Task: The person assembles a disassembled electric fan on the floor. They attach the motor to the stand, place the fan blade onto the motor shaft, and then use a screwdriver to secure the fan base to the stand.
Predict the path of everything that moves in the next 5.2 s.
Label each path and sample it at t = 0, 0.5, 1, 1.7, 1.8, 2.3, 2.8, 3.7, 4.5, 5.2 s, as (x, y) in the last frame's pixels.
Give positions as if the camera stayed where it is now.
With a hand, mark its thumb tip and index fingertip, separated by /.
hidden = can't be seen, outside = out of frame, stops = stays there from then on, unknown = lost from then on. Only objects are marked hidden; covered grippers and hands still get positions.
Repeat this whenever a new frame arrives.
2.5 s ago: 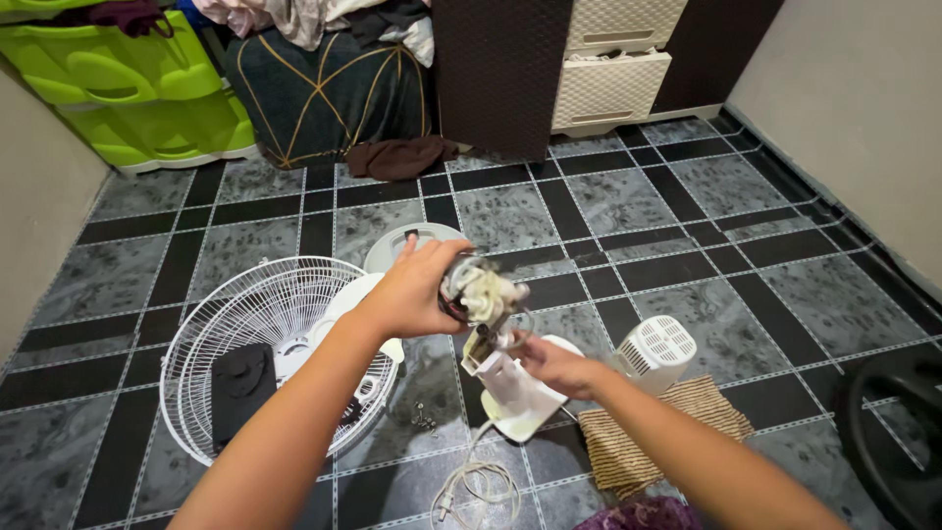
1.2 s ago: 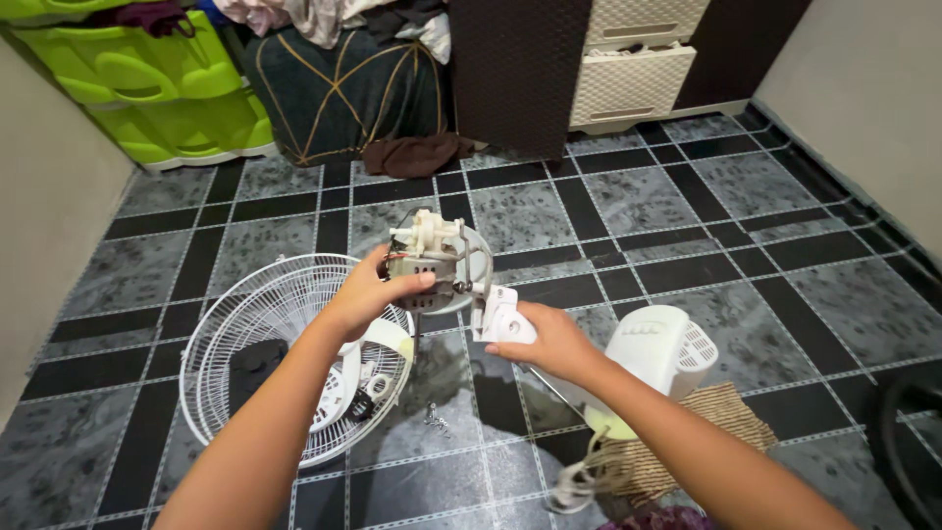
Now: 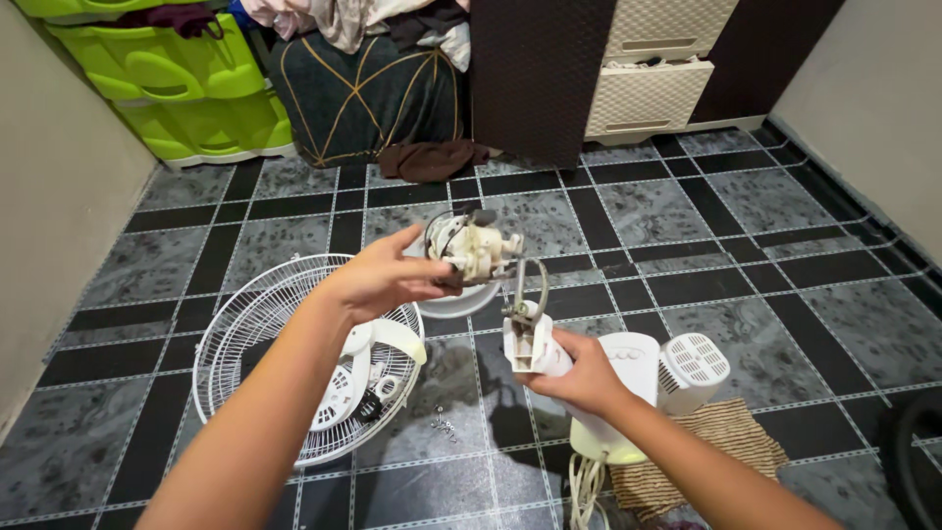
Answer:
metal fan motor with shaft: (465, 250) (449, 268) (502, 272) (507, 277) (511, 269) (486, 290) (463, 299) (473, 290) (523, 273) (527, 289)
white fan stand with power cord: (596, 390) (604, 392) (582, 426) (600, 395) (605, 390) (622, 373) (605, 365) (573, 386) (556, 411) (588, 408)
left hand: (446, 258)/(429, 220) (454, 248)/(450, 239) (489, 309)/(498, 183) (479, 310)/(540, 219) (480, 304)/(512, 209) (508, 273)/(453, 255) (474, 332)/(450, 253) (447, 323)/(490, 261) (501, 303)/(533, 299) (488, 332)/(510, 319)
right hand: (525, 382)/(524, 348) (513, 409)/(508, 380) (508, 414)/(510, 399) (519, 352)/(525, 337) (520, 343)/(526, 323) (522, 330)/(549, 293) (508, 345)/(535, 312) (526, 371)/(529, 339) (528, 374)/(526, 352) (550, 362)/(546, 294)

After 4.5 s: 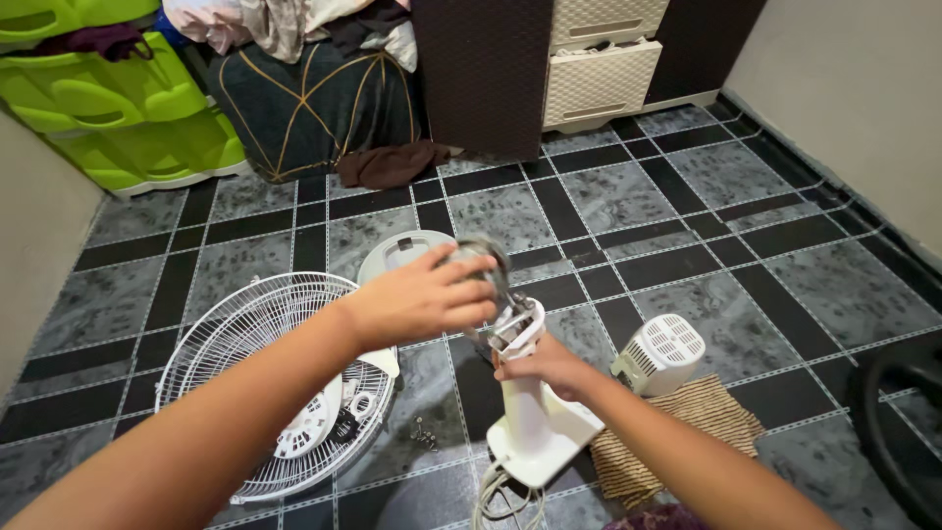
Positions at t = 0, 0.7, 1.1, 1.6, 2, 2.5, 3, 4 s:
metal fan motor with shaft: (480, 280) (485, 295) (464, 303) (436, 350) (414, 322) (408, 309) stops
white fan stand with power cord: (533, 412) (563, 406) (565, 403) (610, 387) (571, 416) (576, 430) (587, 417) (585, 417)
left hand: (461, 312)/(492, 306) (450, 343)/(470, 329) (442, 346)/(427, 237) (452, 372)/(440, 338) (426, 358)/(410, 292) (398, 336)/(407, 283) (400, 339)/(398, 269) (402, 354)/(398, 268)
right hand: (501, 378)/(497, 356) (521, 365)/(513, 295) (508, 363)/(502, 297) (493, 404)/(465, 335) (485, 382)/(472, 342) (467, 367)/(469, 351) (454, 381)/(466, 348) (456, 372)/(466, 350)

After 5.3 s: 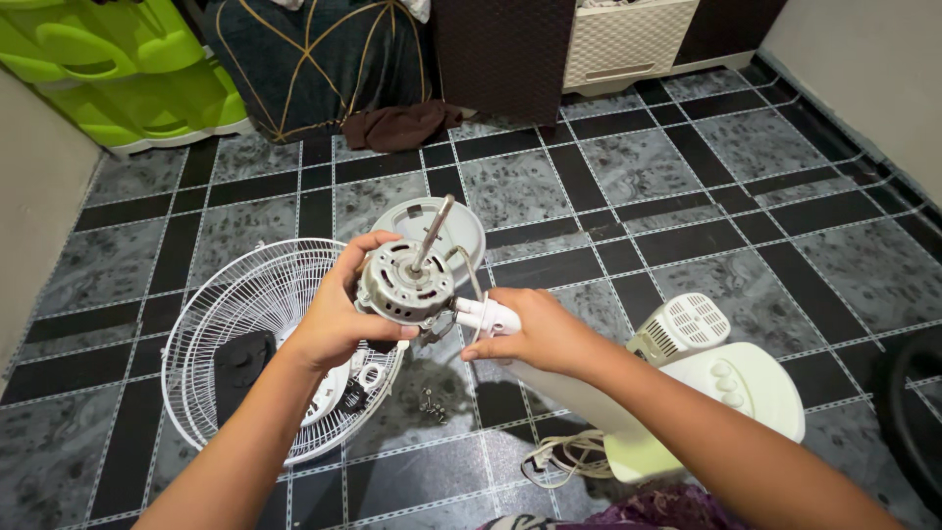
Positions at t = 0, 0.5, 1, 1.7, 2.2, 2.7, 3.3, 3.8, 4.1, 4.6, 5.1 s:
metal fan motor with shaft: (406, 284) (414, 267) (454, 256) (473, 255) (547, 182) (590, 211) (594, 209) (612, 203) (631, 204) (590, 194) (581, 201)
white fan stand with power cord: (611, 400) (609, 390) (498, 353) (497, 346) (553, 301) (555, 311) (559, 318) (560, 318) (557, 317) (551, 313) (561, 321)
long black-handled screwdriver: hidden hidden hidden (543, 411) (543, 411) (543, 411) (543, 411) (509, 363) (473, 378) (414, 399) hidden
left hand: (407, 337)/(399, 242) (410, 324)/(413, 223) (445, 302)/(479, 211) (462, 297)/(485, 198) (513, 226)/(552, 122) (550, 239)/(612, 167) (516, 361)/(506, 334) (505, 400)/(506, 372) (462, 418)/(466, 386) (410, 435)/(404, 409) (587, 269)/(559, 168)
right hand: (467, 361)/(490, 330) (470, 344)/(489, 313) (462, 325)/(456, 279) (484, 305)/(474, 277) (545, 243)/(536, 210) (566, 256)/(566, 233) (569, 258)/(576, 235) (583, 255)/(591, 232) (594, 251)/(603, 229) (564, 242)/(571, 224) (562, 253)/(565, 228)

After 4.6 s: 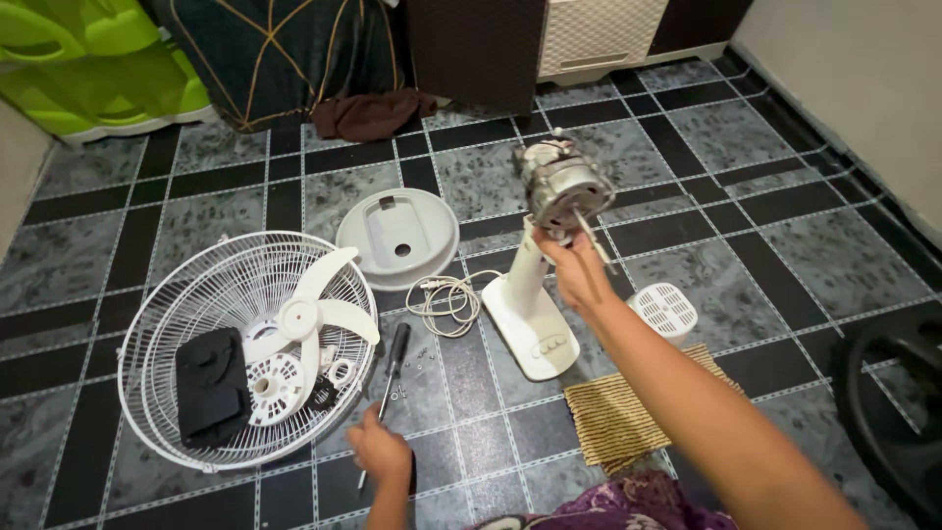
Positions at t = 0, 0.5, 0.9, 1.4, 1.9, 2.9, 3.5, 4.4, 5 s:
metal fan motor with shaft: (564, 187) (558, 194) (583, 185) (578, 185) (591, 191) (547, 202) (533, 211) (541, 200) (538, 191)
white fan stand with power cord: (525, 306) (536, 315) (539, 315) (542, 320) (547, 324) (540, 327) (541, 337) stops
long black-handled screwdriver: (386, 395) hidden hidden hidden (397, 351) stops
left hand: (385, 431)/(378, 405) (559, 262)/(530, 160) (559, 228)/(568, 151) (558, 225)/(560, 153) (561, 226)/(578, 157) (547, 261)/(482, 183) (548, 281)/(515, 248) (549, 288)/(524, 238) (545, 296)/(522, 244)
right hand: (538, 235)/(545, 217) (536, 246)/(539, 221) (525, 244)/(536, 216) (524, 244)/(537, 217) (540, 232)/(539, 212) (532, 266)/(537, 237) (561, 283)/(565, 213) (513, 214)/(524, 176) (573, 164)/(576, 144)

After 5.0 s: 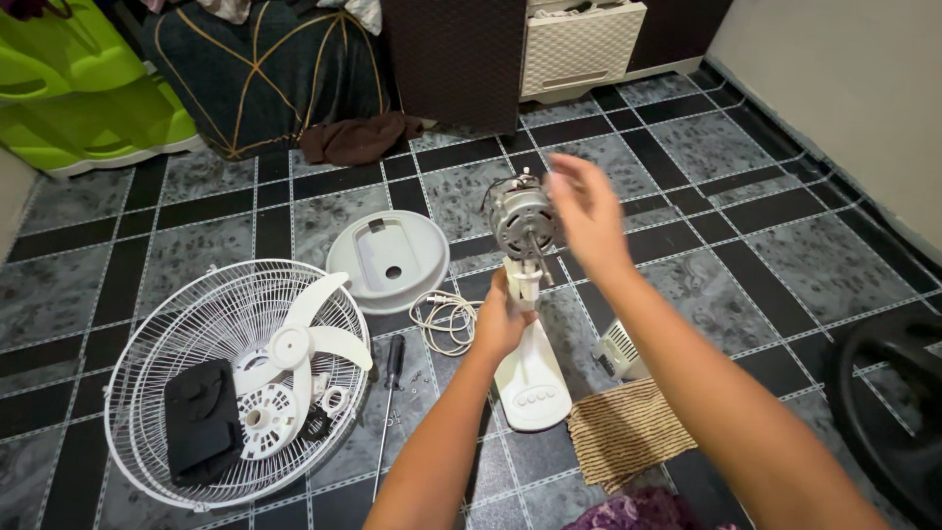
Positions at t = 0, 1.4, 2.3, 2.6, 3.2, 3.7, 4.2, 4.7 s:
metal fan motor with shaft: (521, 216) (521, 201) (485, 232) (490, 233) (474, 241) stops
white fan stand with power cord: (527, 358) (519, 348) (509, 310) (511, 313) (495, 341) stops
white vented motor cover: (623, 352) (623, 352) (623, 352) (623, 352) (608, 317) (592, 287) (474, 309) (441, 267)
round grey fan base: (389, 261) (389, 261) (389, 261) (389, 261) (389, 261) (389, 261) (388, 289) (393, 280)
left hand: (536, 316)/(509, 265) (542, 320)/(501, 281) (527, 307)/(494, 292) (526, 301)/(490, 292) (461, 352)/(447, 333) (427, 351)/(424, 337) (420, 340)/(412, 299) (426, 345)/(425, 319)
right hand: (554, 187)/(555, 167) (524, 219)/(554, 196) (498, 236)/(501, 249) (501, 236)/(500, 252) (619, 341)/(595, 273) (598, 309)/(604, 240) (482, 335)/(502, 262) (448, 295)/(466, 226)

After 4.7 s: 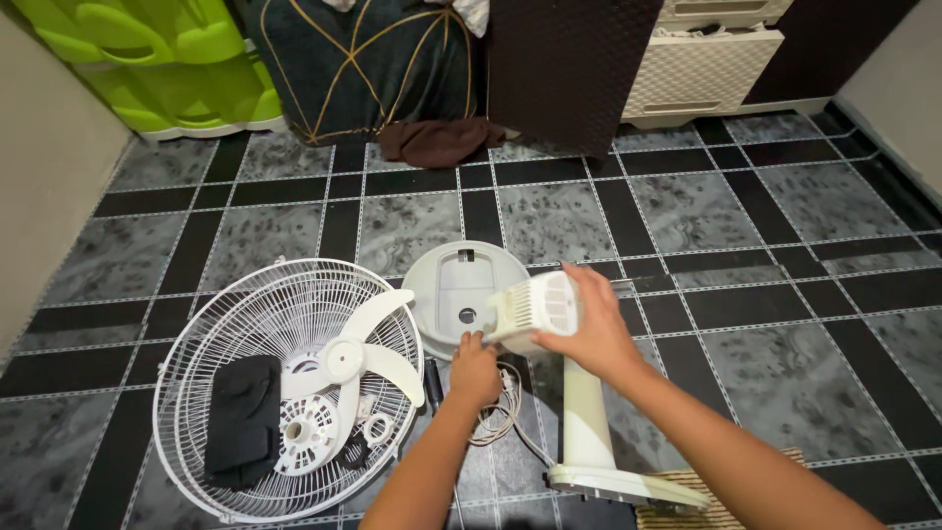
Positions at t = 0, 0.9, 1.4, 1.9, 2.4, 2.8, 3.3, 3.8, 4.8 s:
white vented motor cover: (536, 311) (477, 273) (460, 275) (458, 283) (462, 273) (462, 278) (451, 301) stops
left hand: (489, 374)/(492, 345) (494, 318)/(451, 259) (482, 302)/(430, 272) (490, 317)/(433, 283) (481, 302)/(456, 282) (483, 302)/(454, 284) (486, 346)/(462, 301) (431, 465)/(457, 414) outside/(151, 469)
right hand: (537, 341)/(569, 266) (481, 309)/(472, 231) (478, 307)/(491, 260) (494, 341)/(497, 300) (497, 337)/(491, 290) (494, 335)/(498, 285) (517, 366)/(511, 314) (574, 395)/(502, 385) (811, 371)/(694, 328)

